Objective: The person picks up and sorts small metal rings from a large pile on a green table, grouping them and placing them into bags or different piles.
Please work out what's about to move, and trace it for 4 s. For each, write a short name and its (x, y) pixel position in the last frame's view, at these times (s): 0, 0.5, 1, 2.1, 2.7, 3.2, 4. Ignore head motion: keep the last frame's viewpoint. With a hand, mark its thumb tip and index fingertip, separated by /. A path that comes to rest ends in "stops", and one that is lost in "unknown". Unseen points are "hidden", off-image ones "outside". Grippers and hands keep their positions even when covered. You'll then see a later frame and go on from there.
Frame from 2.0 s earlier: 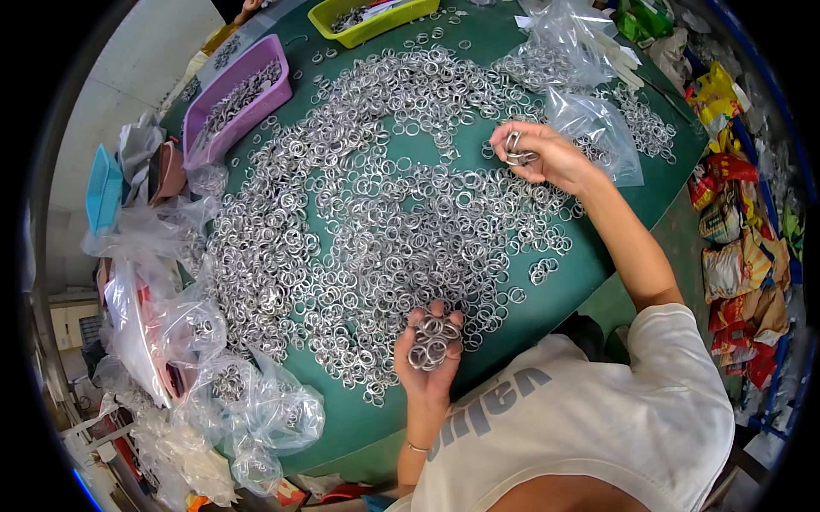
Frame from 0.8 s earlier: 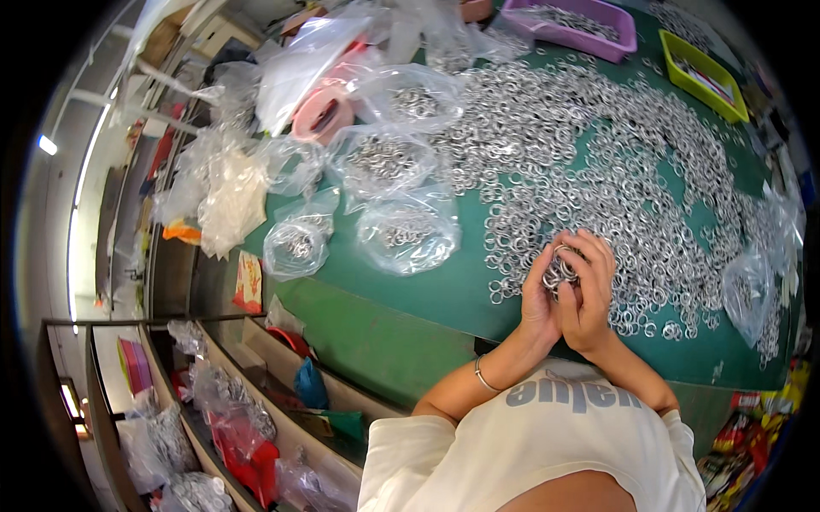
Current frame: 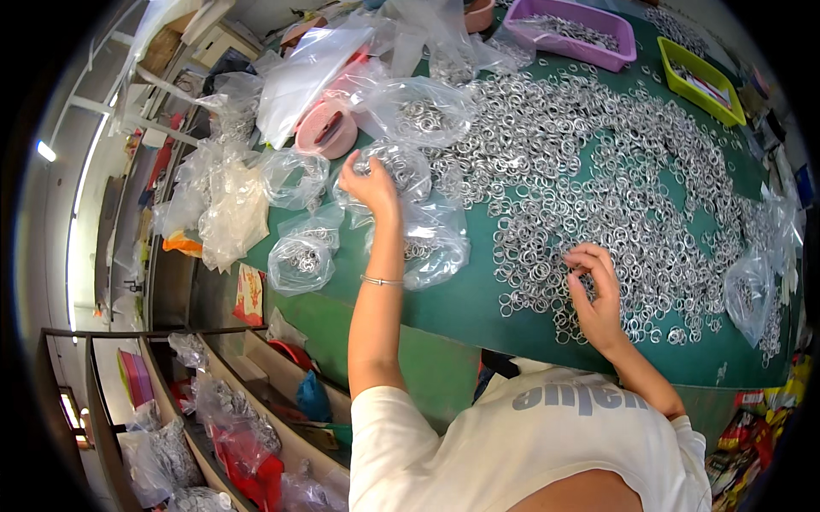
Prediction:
left hand: (372, 159)/(356, 153) (351, 175)/(333, 157) (331, 142)/(325, 141) (642, 287)/(662, 263) (624, 272)/(640, 251) (649, 292)/(666, 288) (619, 276)/(635, 250)
right hand: (572, 278)/(568, 260) (452, 177)/(460, 164) (422, 159)/(426, 159) (702, 242)/(718, 233) (678, 331)/(678, 322) (704, 292)/(711, 284) (658, 281)/(665, 257)

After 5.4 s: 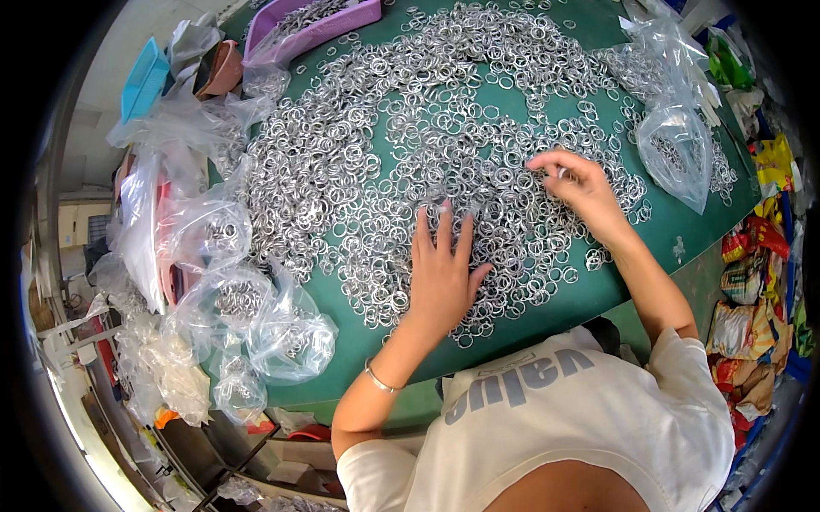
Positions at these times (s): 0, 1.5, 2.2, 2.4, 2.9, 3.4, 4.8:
left hand: (480, 261)/(470, 218) (410, 270)/(397, 242) (398, 308)/(392, 279) (402, 324)/(397, 302) (410, 320)/(394, 301) (450, 349)/(431, 327) (377, 316)/(368, 313)
right hand: (543, 186)/(529, 164) (519, 250)/(510, 222) (554, 230)/(554, 217) (537, 258)/(536, 247) (507, 287)/(507, 283) (490, 315)/(482, 288) (479, 343)/(470, 327)

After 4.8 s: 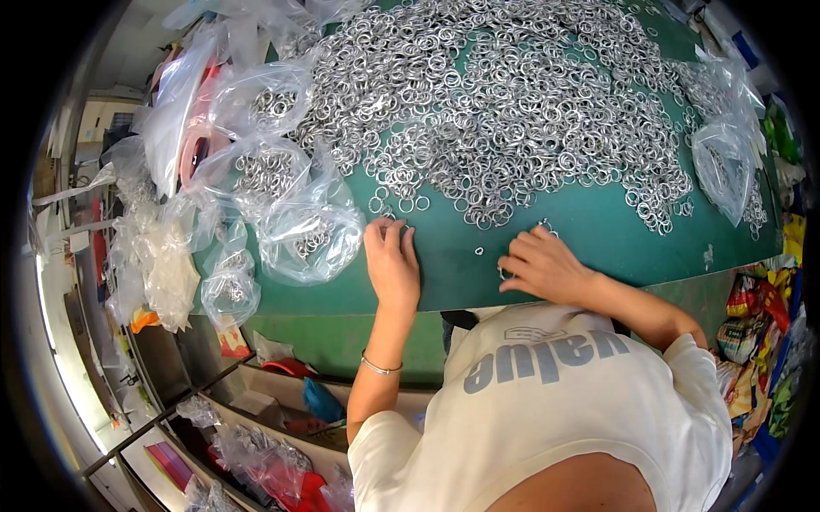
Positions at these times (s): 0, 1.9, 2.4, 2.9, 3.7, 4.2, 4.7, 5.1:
handful of metal rings: hidden hidden hidden hidden (584, 191) (599, 200) (613, 208) (595, 180)
left hand: (411, 232)/(402, 226) outside (483, 165)/(505, 158) (277, 187)/(253, 169) (498, 204)/(497, 183) (491, 176)/(493, 164) (489, 163)/(508, 150) (512, 154)/(505, 146)
right hand: (509, 287)/(505, 267) (553, 168)/(540, 157) (520, 194)/(517, 156) (566, 191)/(566, 179) (579, 178)/(566, 166) (562, 205)/(564, 196) (606, 194)/(608, 204) (574, 169)/(582, 174)

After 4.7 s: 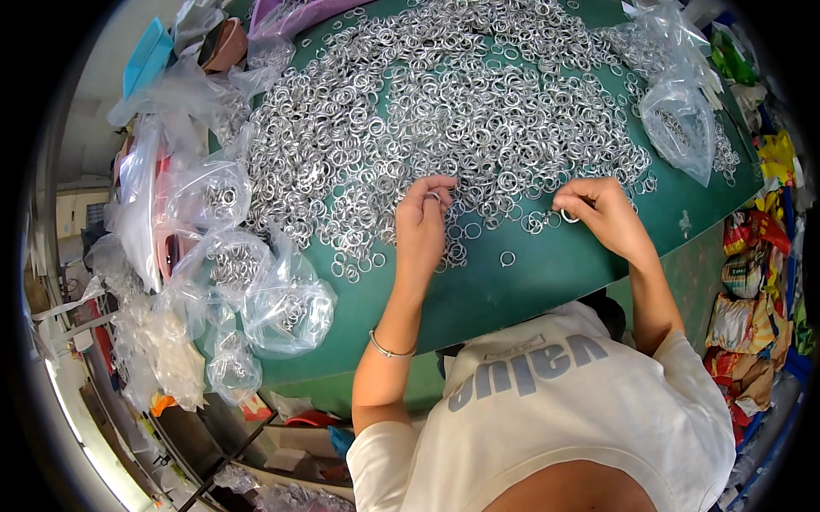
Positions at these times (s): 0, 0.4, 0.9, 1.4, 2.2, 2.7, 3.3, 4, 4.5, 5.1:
handful of metal rings: (568, 212) (544, 188) (579, 179) (587, 178) (599, 165) (557, 154) (580, 154) (522, 138) (551, 133) (560, 110)
stack of metal rings: (432, 200) (438, 201) (447, 204) (457, 206) (457, 210) hidden hidden hidden hidden hidden
left hand: (433, 202)/(448, 183) (453, 186)/(445, 180) (447, 186)/(445, 178) (452, 200)/(460, 189) (480, 191)/(490, 182) (503, 145)/(492, 140) (470, 162)/(477, 154) (439, 167)/(431, 159) (452, 154)/(445, 143) (464, 140)/(453, 129)
right hand: (556, 201)/(561, 209) (519, 184)/(529, 186) (558, 167)/(562, 169) (571, 171)/(572, 170) (607, 141)/(594, 146) (543, 152)/(547, 150) (581, 123)/(568, 128) (500, 139)/(504, 137) (530, 134)/(533, 127) (552, 81)/(534, 92)

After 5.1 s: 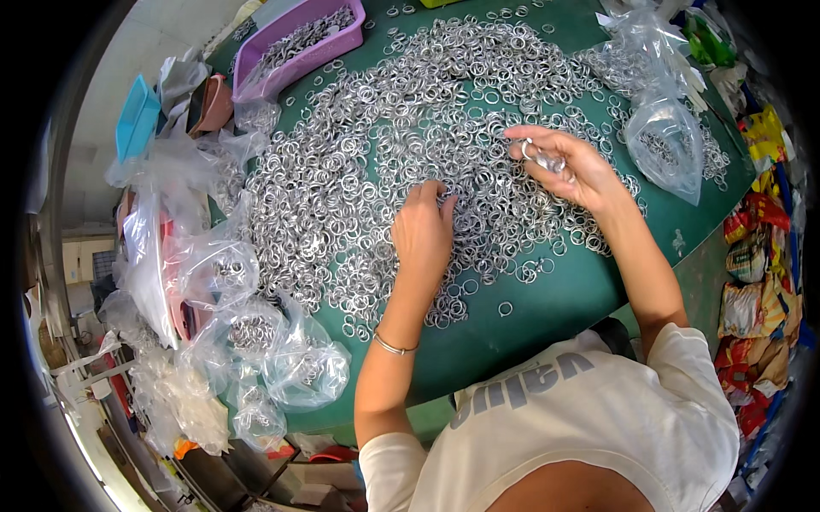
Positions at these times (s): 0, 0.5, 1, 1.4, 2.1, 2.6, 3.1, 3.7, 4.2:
handful of metal rings: (543, 157) (554, 142) (563, 128) (555, 122) (541, 112) (548, 131) (553, 151) (583, 141) (609, 133)
stack of metal rings: hidden hidden (435, 185) (436, 169) (438, 147) hidden hidden (479, 156) (517, 137)
left hand: (452, 197)/(441, 187) (475, 160)/(465, 157) (434, 156)/(449, 154) (459, 128)/(452, 126) (437, 151)/(437, 144) (465, 148)/(465, 150) (510, 161)/(509, 157) (487, 125)/(502, 136) (525, 132)/(523, 133)
right hand: (532, 128)/(515, 141) (509, 137)/(507, 132) (546, 98)/(532, 101) (503, 129)/(497, 124) (521, 114)/(521, 117) (525, 143)/(522, 140) (536, 153)/(540, 151) (544, 143)/(550, 137) (609, 101)/(601, 117)

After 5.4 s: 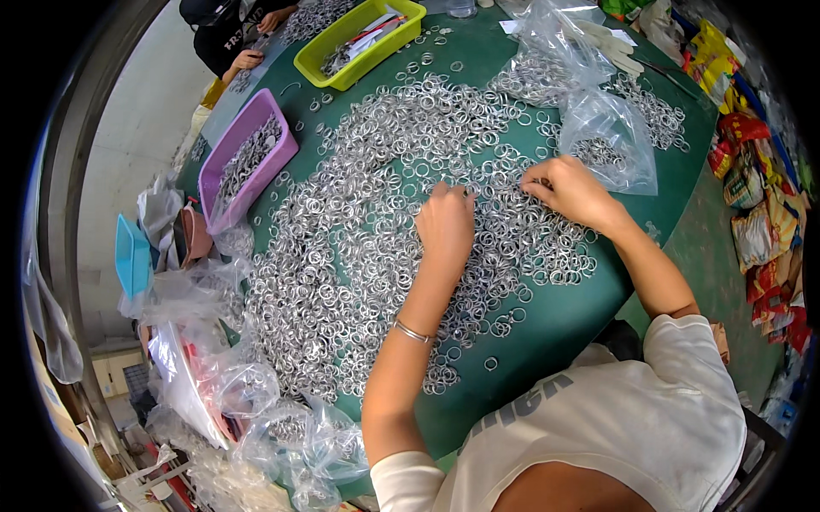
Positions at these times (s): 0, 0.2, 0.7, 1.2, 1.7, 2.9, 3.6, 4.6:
handful of metal rings: (541, 184) hidden hidden hidden (551, 189) (507, 259) hidden hidden
stack of metal rings: hidden hidden (448, 235) (441, 250) hidden (494, 294) (464, 332) (345, 402)
left hand: (471, 195)/(460, 197) (481, 195)/(471, 191) (471, 227)/(469, 223) (465, 241)/(465, 235) (458, 226)/(452, 216) (469, 256)/(508, 251) (435, 314)/(450, 303) (319, 397)/(315, 381)
right hand: (524, 193)/(526, 187) (505, 196)/(513, 189) (537, 180)/(544, 180) (512, 181)/(519, 181) (532, 165)/(528, 171) (487, 252)/(489, 258) (502, 293)/(492, 295) (446, 373)/(438, 375)

